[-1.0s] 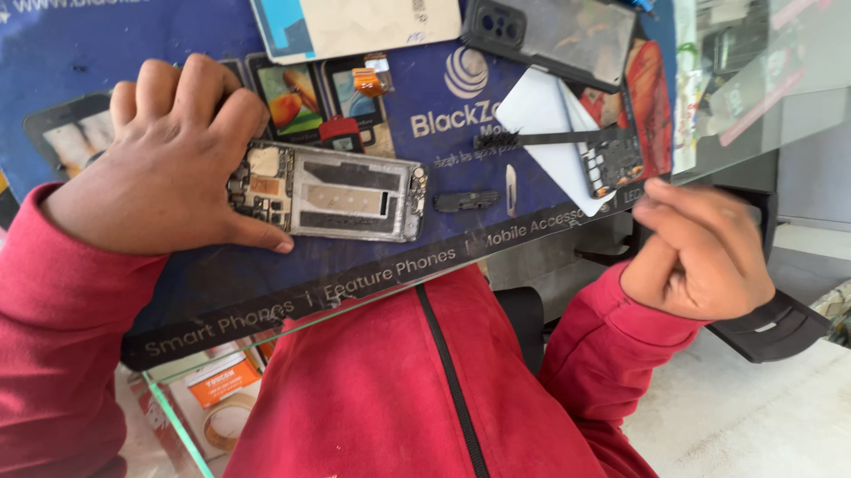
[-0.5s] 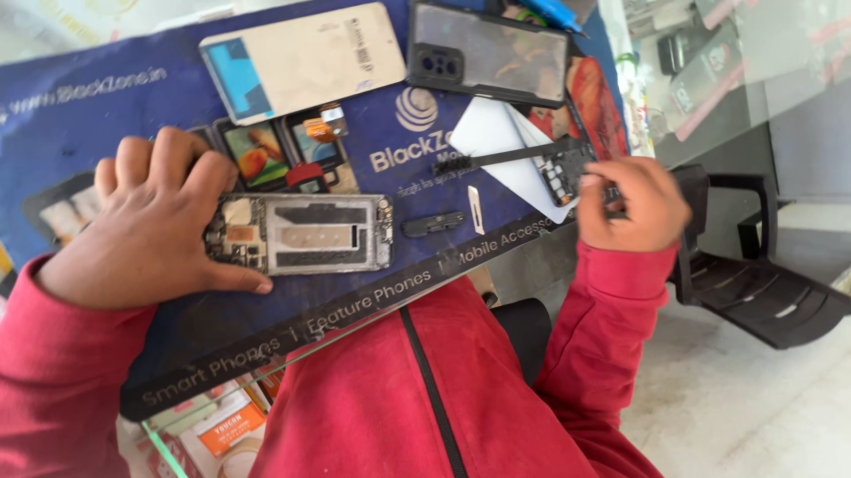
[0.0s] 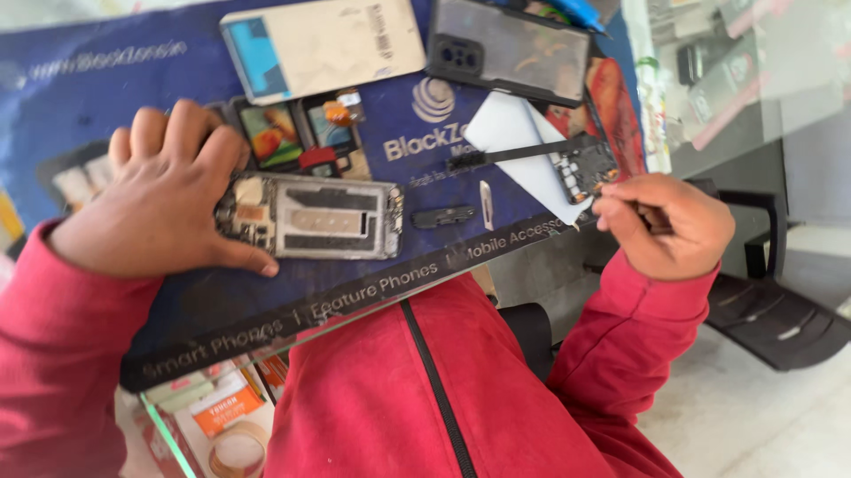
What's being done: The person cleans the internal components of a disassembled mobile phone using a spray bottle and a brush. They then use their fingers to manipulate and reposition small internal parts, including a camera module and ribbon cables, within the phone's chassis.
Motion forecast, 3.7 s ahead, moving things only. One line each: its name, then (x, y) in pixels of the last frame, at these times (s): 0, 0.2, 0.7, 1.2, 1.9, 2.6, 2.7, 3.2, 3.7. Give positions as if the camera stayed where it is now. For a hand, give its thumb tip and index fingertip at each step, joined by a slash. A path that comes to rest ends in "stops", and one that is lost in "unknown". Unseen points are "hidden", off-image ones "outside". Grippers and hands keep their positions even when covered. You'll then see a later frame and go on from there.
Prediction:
disassembled phone chassis: (304, 216) (302, 217) (275, 209) stops
thin antenna wire: hidden (477, 222) (383, 204) (354, 196) (338, 186) (375, 202) (374, 202) (386, 192) (414, 198)
left hand: (270, 269)/(231, 154) (277, 254)/(240, 146) (332, 219)/(354, 203) (297, 190)/(296, 187) (238, 160)/(243, 153) (331, 215)/(334, 184) (336, 209)/(334, 181) (302, 219)/(301, 180) (396, 209)/(404, 198)
right hand: (609, 198)/(615, 187) (518, 212)/(525, 199) (412, 211)/(407, 194) (413, 209)/(407, 195) (427, 219)/(418, 207) (413, 213)/(406, 188) (414, 213)/(408, 192) (456, 197)/(459, 164) (438, 182)/(430, 112)

